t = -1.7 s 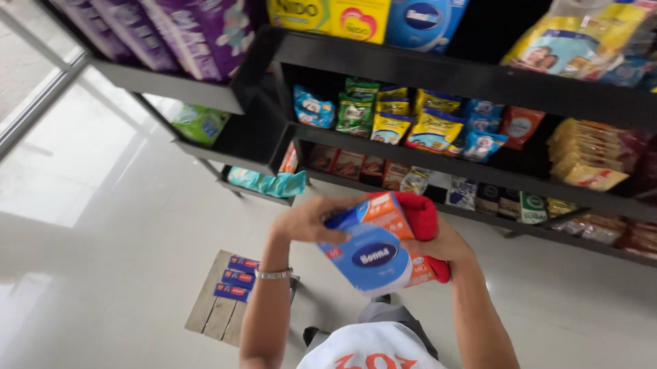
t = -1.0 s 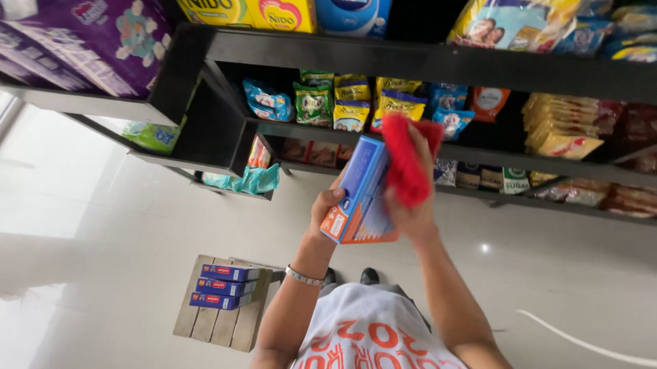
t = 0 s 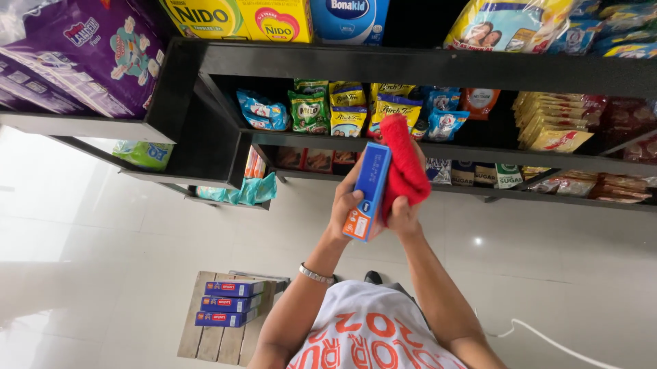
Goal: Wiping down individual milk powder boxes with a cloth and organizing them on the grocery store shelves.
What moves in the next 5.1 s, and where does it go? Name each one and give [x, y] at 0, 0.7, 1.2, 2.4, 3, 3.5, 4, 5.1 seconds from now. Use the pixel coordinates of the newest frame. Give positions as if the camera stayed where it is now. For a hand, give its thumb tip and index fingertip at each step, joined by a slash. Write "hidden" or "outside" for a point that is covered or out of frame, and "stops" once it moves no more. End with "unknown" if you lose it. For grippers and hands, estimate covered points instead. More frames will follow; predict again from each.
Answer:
blue and orange Bonna milk box: [368, 192] [380, 171] [338, 144] [357, 97] [378, 0] outside outside [349, 4]
red cloth: [404, 162] [439, 151] [407, 168] [405, 117] [421, 30] [401, 15] [385, 7] [407, 34]
left hand: [362, 195]/[373, 151] [359, 168]/[349, 141] [313, 146]/[300, 127] [331, 86]/[320, 64] [335, 23]/outside [342, 35]/outside [343, 33]/outside [361, 40]/[365, 20]
right hand: [400, 205]/[400, 149] [418, 167]/[429, 141] [406, 178]/[402, 162] [383, 118]/[397, 87] [394, 26]/[415, 3] [380, 7]/outside [367, 6]/outside [388, 20]/outside

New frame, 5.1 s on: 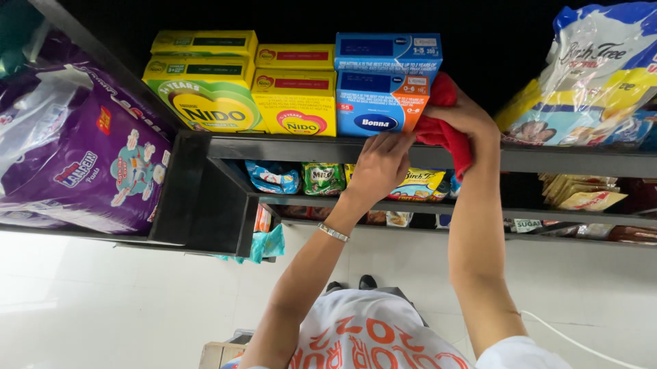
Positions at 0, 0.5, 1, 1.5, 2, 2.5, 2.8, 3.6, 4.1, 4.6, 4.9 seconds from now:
blue and orange Bonna milk box: [382, 103] [382, 105] [368, 116] stops
red cloth: [442, 125] [445, 122] [457, 121] [398, 255] outside outside outside outside outside outside outside
left hand: [403, 153]/[409, 135] [411, 154]/[415, 144] [409, 161]/[415, 148] [382, 239]/[384, 228] outside outside outside outside outside outside outside
right hand: [423, 113]/[439, 80] [424, 110]/[438, 80] [457, 121]/[467, 99] [408, 267]/[412, 221] outside/[275, 367] outside outside outside outside outside outside

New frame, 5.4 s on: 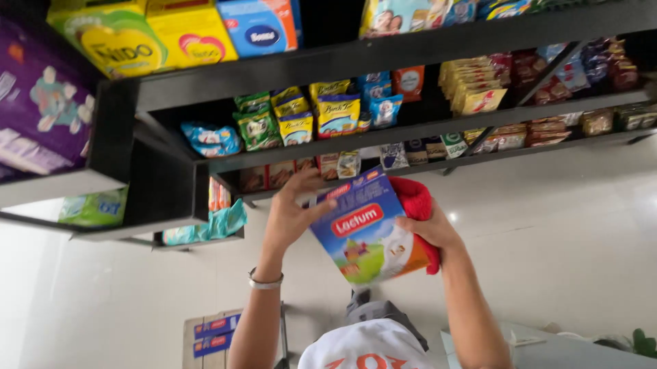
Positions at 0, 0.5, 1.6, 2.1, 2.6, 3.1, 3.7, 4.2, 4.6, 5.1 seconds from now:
red cloth: [417, 208] [369, 203] [383, 177] [396, 159] [329, 152] [336, 207] [418, 47] [396, 16] [390, 5] outside
purple-blue Lactum milk box: [370, 230] [358, 184] [317, 193] [328, 174] [295, 177] [356, 179] [356, 39] outside outside outside
left hand: [335, 214]/[326, 180] [321, 165]/[349, 154] [261, 175]/[279, 132] [290, 174]/[274, 151] [282, 185]/[268, 152] [328, 161]/[350, 129] [345, 37]/[311, 4] outside [321, 18]/outside [330, 20]/outside
right hand: [395, 226]/[390, 186] [357, 244]/[361, 200] [364, 190]/[365, 170] [379, 174]/[388, 161] [316, 175]/[320, 131] [364, 162]/[351, 158] [389, 63]/[398, 34] [374, 21]/[385, 11] [364, 18]/outside outside

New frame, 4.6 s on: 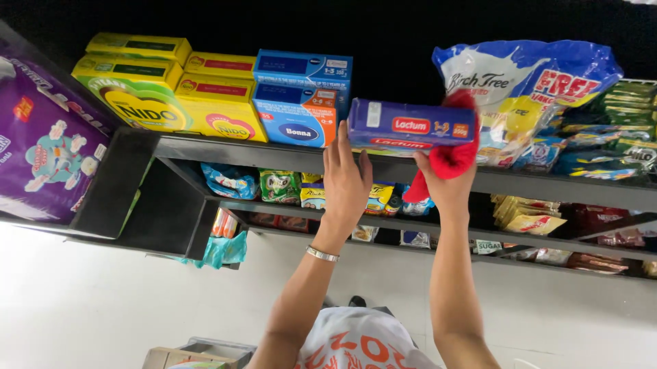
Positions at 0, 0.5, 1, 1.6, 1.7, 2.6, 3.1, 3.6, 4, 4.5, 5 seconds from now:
red cloth: [452, 152] [442, 128] [428, 123] [430, 128] [458, 134] [315, 305] outside outside outside outside outside
purple-blue Lactum milk box: [411, 128] [393, 124] [389, 125] [386, 121] [395, 118] [377, 108] stops
left hand: [364, 154]/[339, 122] [373, 161]/[334, 126] [367, 130]/[373, 98] [370, 131]/[375, 98] [364, 127]/[373, 95] [289, 305]/[279, 278] outside outside outside outside outside
right hand: [416, 155]/[442, 137] [410, 133]/[452, 91] [414, 126]/[436, 94] [422, 127]/[449, 95] [438, 143]/[465, 121] [317, 306]/[315, 283] outside outside outside/[167, 362] outside/[177, 368] outside

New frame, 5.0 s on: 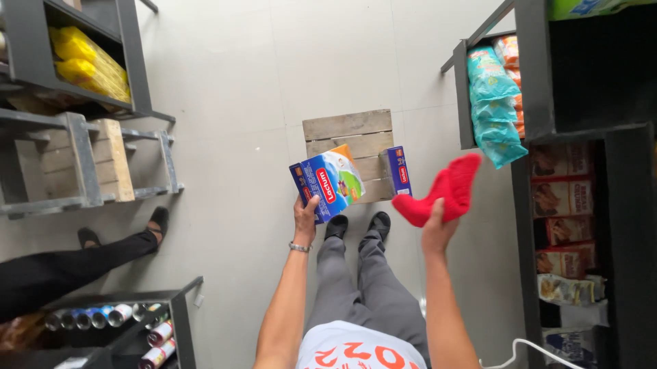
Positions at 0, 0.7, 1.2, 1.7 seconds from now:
red cloth: [445, 193] outside outside outside
purple-blue Lactum milk box: [327, 183] [484, 318] outside outside
left hand: [316, 198]/[316, 190] [453, 322]/[469, 291] outside outside
right hand: [437, 200]/[440, 189] outside outside outside

